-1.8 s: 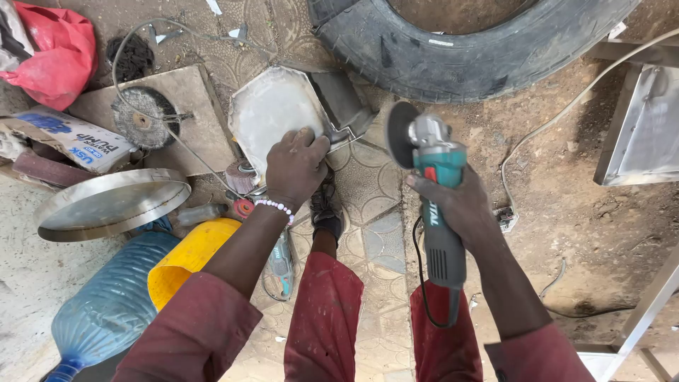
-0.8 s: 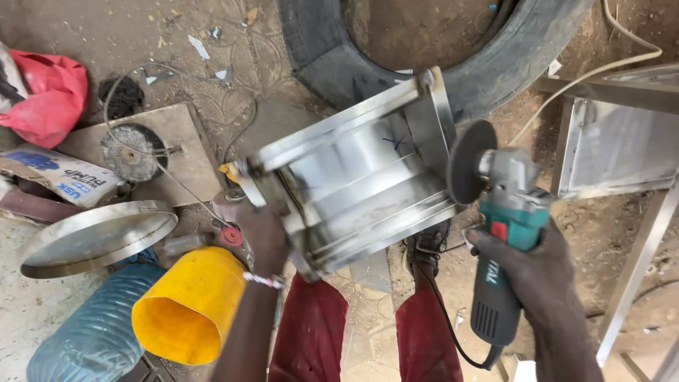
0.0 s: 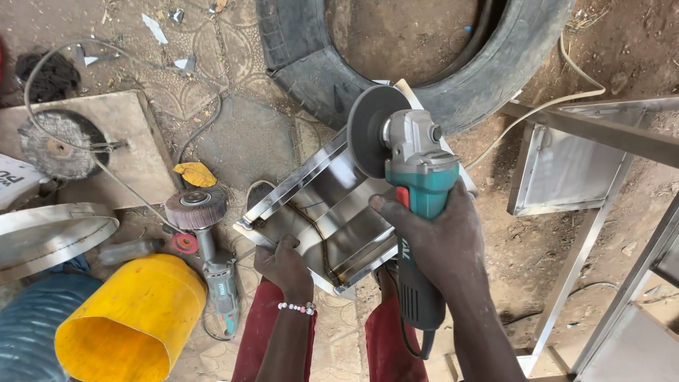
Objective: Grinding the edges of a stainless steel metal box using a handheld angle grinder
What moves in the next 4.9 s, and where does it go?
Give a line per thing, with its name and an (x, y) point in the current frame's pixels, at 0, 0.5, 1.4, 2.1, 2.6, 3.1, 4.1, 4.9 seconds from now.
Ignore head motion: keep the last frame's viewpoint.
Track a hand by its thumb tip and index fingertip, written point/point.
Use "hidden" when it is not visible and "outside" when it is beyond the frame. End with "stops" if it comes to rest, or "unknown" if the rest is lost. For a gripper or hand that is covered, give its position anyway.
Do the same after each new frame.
stainless steel box: (348, 196) (347, 194) (345, 191) (340, 189) (340, 190) (356, 184) stops
teal angle grinder with dark disc: (419, 202) (400, 193) (394, 188) (387, 184) (387, 184) (482, 191) (471, 103) (470, 103)
left hand: (292, 240)/(281, 256) (295, 238)/(282, 258) (290, 237)/(274, 260) (292, 234)/(276, 257) (289, 235)/(276, 256) (292, 234)/(283, 249) (297, 224)/(287, 243) (296, 223)/(284, 241)
right hand: (377, 202)/(409, 183) (355, 194)/(408, 176) (351, 189)/(410, 156) (343, 184)/(396, 174) (343, 184)/(396, 174) (435, 201)/(478, 178) (426, 113)/(491, 90) (423, 113)/(491, 93)

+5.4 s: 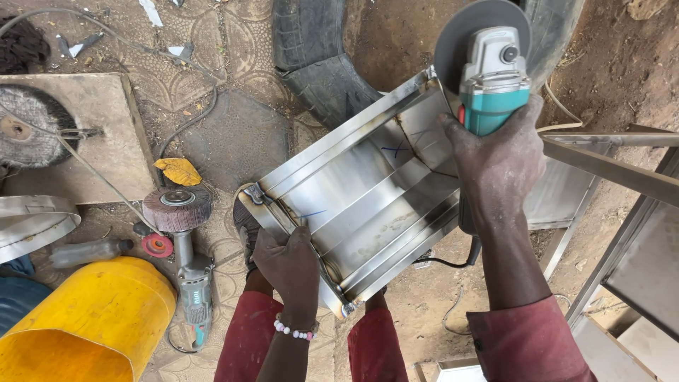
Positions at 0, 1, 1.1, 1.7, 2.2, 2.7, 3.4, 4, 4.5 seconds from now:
stainless steel box: (366, 189) (368, 191) (367, 192) (369, 191) (370, 189) (367, 188) (368, 190) (350, 201) (346, 200)
teal angle grinder with dark disc: (492, 114) (495, 114) (491, 115) (503, 110) (505, 106) (501, 114) (490, 112) (460, 175) (434, 176)
left hand: (303, 225)/(293, 246) (303, 227)/(292, 253) (303, 225)/(293, 249) (302, 230)/(293, 254) (299, 236)/(290, 255) (299, 234)/(292, 252) (304, 231)/(297, 250) (293, 230)/(284, 249) (287, 238)/(282, 252)
right hand: (445, 118)/(515, 100) (447, 121)/(518, 102) (446, 122)/(513, 97) (453, 114)/(523, 92) (459, 108)/(525, 94) (454, 122)/(522, 95) (447, 122)/(515, 97) (411, 178)/(454, 157) (391, 170)/(430, 161)

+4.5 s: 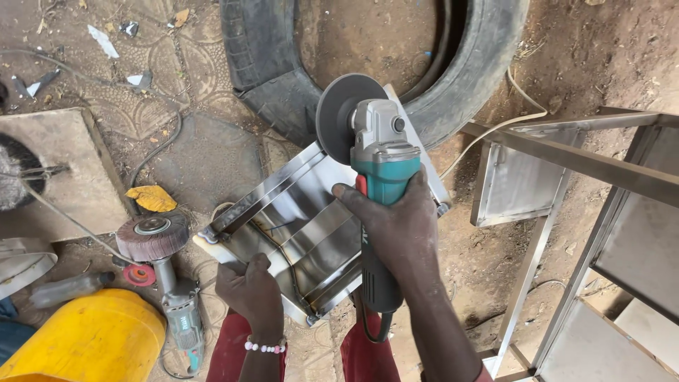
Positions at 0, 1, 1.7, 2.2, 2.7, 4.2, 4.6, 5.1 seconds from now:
stainless steel box: (316, 214) (308, 213) (305, 211) (304, 211) (306, 209) (304, 208) (305, 207) (324, 193)
teal angle grinder with dark disc: (384, 189) (364, 193) (364, 195) (370, 198) (372, 197) (376, 199) (376, 201) (431, 297)
left hand: (259, 259)/(255, 274) (258, 266)/(235, 290) (259, 266)/(233, 289) (255, 268)/(232, 289) (256, 269)/(233, 289) (255, 265)/(236, 287) (254, 267)/(233, 286) (254, 258)/(233, 278)
right hand: (338, 189)/(382, 173) (326, 198)/(371, 177) (330, 207)/(367, 182) (336, 212)/(368, 178) (337, 209)/(370, 176) (340, 210)/(377, 183) (339, 211)/(376, 182) (370, 277)/(412, 259)

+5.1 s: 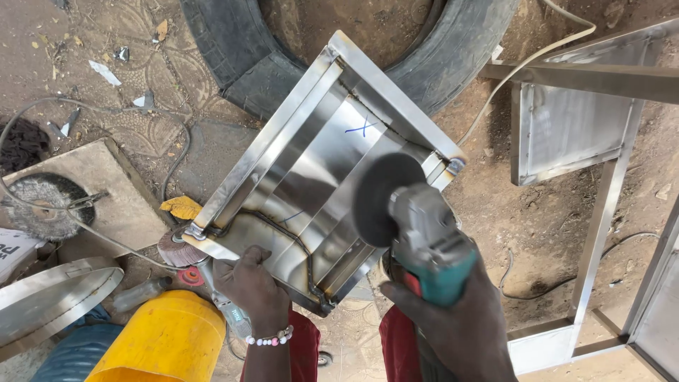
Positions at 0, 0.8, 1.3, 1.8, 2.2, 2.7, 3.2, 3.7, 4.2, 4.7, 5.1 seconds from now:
stainless steel box: (324, 175) (321, 171) (316, 169) (318, 166) (316, 165) (312, 162) stops
teal angle grinder with dark disc: (437, 276) (457, 258) (452, 254) (453, 258) (461, 258) (454, 258) (441, 258) (451, 261) stops
left hand: (263, 252)/(242, 275) (256, 252)/(228, 261) (249, 246)/(205, 248) (249, 244)/(221, 248) (246, 244)/(218, 246) (249, 241)/(185, 238) (248, 241)/(217, 246) (247, 239)/(185, 240) (246, 236)/(181, 240) (247, 234)/(182, 235) (242, 233)/(196, 225)
right hand: (361, 261)/(416, 234) (414, 259)/(461, 253) (413, 256)/(462, 242) (413, 263)/(456, 253) (423, 260)/(464, 250) (417, 270)/(455, 254) (402, 265)/(457, 247) (413, 270)/(455, 252) (411, 266)/(458, 258) (418, 266)/(463, 253) (412, 272)/(455, 254)

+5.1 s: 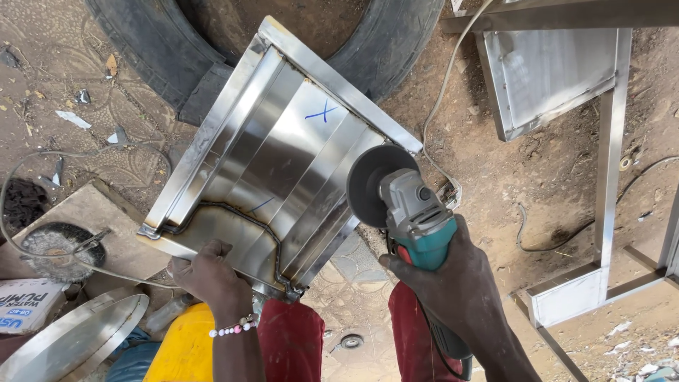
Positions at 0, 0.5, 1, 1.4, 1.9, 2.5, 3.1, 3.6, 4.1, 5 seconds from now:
teal angle grinder with dark disc: (426, 242) (426, 240) (460, 258) (438, 250) (432, 240) (456, 235) (452, 237) (442, 237) stops
left hand: (226, 248)/(182, 248) (225, 249)/(198, 258) (227, 250)/(197, 248) (229, 248)/(186, 250) (230, 247)/(188, 249) (230, 245)/(192, 254) (228, 240)/(197, 256) (229, 242)/(195, 253) (230, 241)/(192, 256) (226, 247)/(188, 252)
right hand: (385, 262)/(431, 233) (385, 258)/(432, 228) (429, 265)/(437, 257) (394, 263)/(439, 236) (385, 254)/(437, 232) (410, 254)/(468, 233) (409, 257)/(456, 235) (399, 257)/(446, 233) (403, 256)/(450, 228) (405, 252)/(451, 225)

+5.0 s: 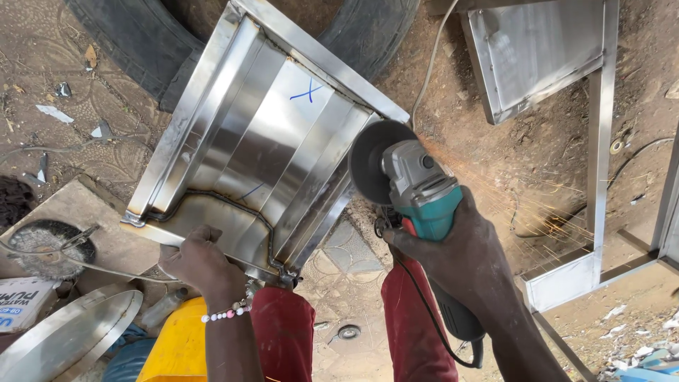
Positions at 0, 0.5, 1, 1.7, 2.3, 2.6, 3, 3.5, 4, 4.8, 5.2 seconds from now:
stainless steel box: (265, 143) (264, 141) (264, 141) (265, 141) (266, 141) (249, 136) (253, 140) (254, 133) (252, 125) (256, 134) (249, 124)
teal angle grinder with dark disc: (430, 218) (428, 218) (424, 216) (424, 221) (421, 205) (439, 224) (442, 234) (417, 201) (411, 193) (410, 191) (416, 193)
left hand: (215, 238)/(176, 244) (215, 239)/(181, 239) (213, 240)/(185, 242) (213, 235)/(187, 241) (211, 235)/(184, 244) (199, 224)/(167, 233) (209, 221)/(189, 224) (197, 213)/(177, 211) (195, 209)/(180, 207) (210, 217)/(187, 213) (197, 210)/(180, 204)
right hand: (390, 236)/(437, 208) (387, 236)/(433, 208) (386, 239)/(427, 202) (385, 244)/(432, 203) (384, 227)/(427, 188) (397, 250)/(437, 202) (396, 259)/(442, 214) (392, 228)/(429, 186) (393, 224)/(431, 176) (387, 220)/(427, 169) (394, 222)/(434, 172)

